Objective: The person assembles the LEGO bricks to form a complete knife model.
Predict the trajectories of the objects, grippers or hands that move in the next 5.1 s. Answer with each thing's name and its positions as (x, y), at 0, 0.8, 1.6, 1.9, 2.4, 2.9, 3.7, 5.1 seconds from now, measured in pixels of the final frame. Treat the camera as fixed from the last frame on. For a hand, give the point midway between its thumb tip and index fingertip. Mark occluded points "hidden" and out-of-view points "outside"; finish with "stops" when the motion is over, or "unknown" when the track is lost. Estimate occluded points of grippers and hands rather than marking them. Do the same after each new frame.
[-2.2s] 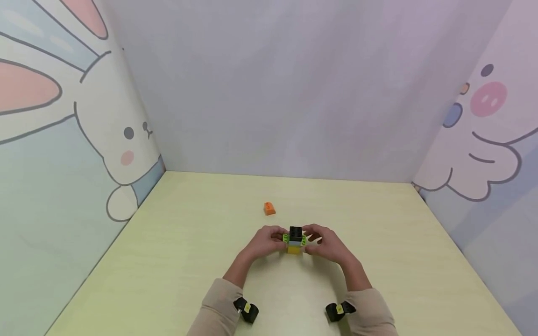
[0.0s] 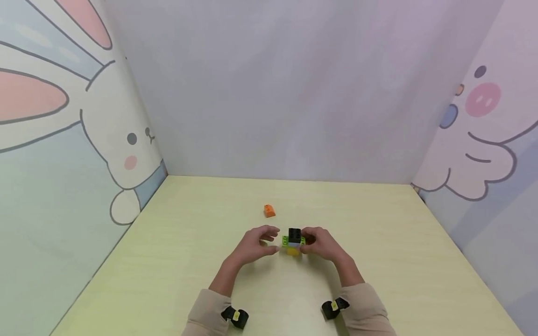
lime green square LEGO brick: hidden (260, 244) (260, 244) (260, 245) (262, 240) (263, 237) (273, 229) (291, 225)
left hand: (280, 243) (269, 244) (259, 249) (258, 249) (258, 243) (262, 241) (271, 233) (291, 226)

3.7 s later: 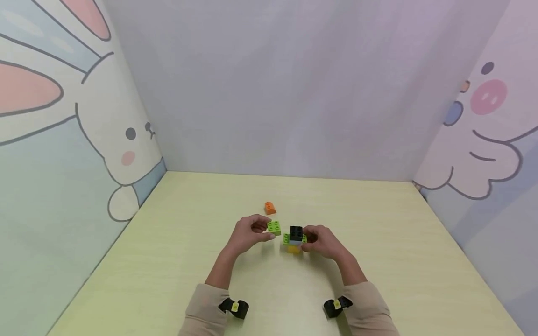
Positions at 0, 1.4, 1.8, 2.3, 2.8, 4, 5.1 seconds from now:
lime green square LEGO brick: (274, 228) (293, 224) (293, 226) stops
left hand: (272, 231) (292, 225) (293, 226) stops

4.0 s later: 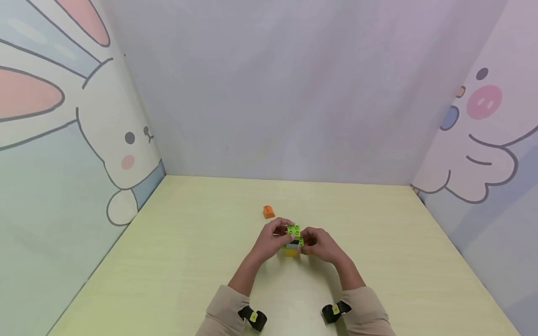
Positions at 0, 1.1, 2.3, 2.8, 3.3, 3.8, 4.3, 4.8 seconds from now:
left hand: (295, 233) (291, 233) (271, 224) (267, 215) (266, 210) (266, 212) (269, 210) (271, 212)

